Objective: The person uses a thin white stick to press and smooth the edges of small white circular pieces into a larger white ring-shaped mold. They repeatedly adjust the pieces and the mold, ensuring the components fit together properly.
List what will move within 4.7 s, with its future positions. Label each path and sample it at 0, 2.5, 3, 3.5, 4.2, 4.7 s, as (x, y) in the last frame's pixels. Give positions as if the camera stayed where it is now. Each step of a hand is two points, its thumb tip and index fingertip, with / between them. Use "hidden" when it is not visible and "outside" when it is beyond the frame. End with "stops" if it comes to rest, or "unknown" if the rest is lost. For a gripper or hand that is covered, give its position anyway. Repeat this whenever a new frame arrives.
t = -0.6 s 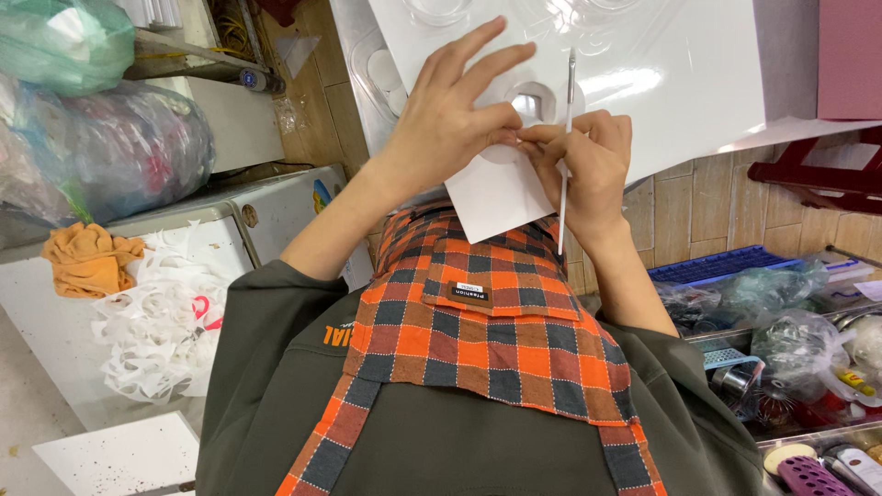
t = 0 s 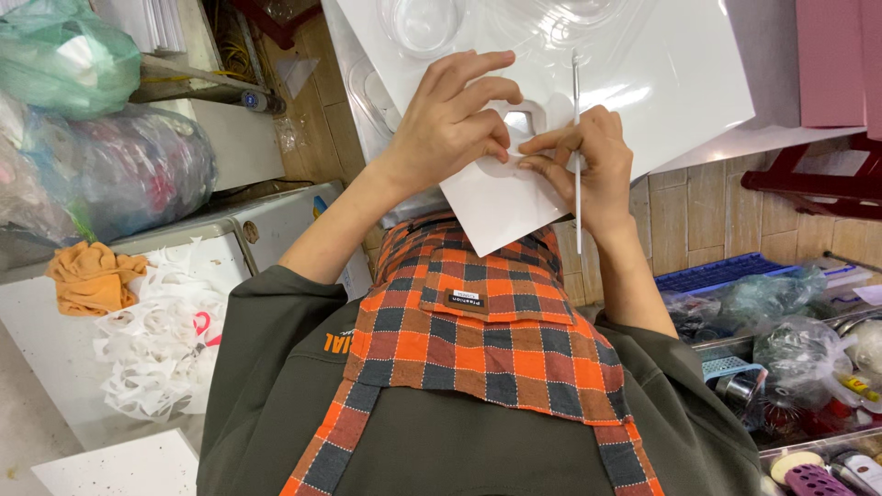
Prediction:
thin white stick: (577, 152) hidden outside (636, 136) (664, 128) (582, 134)
white ring-shaped mold with petals: (524, 127) (508, 118) stops
small white circular piece: hidden (466, 94) (464, 97) (451, 119) (464, 115) (516, 138)
large glossy white board: (593, 83) (557, 82) stops
left hand: (508, 156)/(488, 142) (448, 97)/(448, 112) (443, 106)/(445, 124) (426, 113)/(447, 114) (440, 106)/(458, 112) (503, 138)/(486, 140)

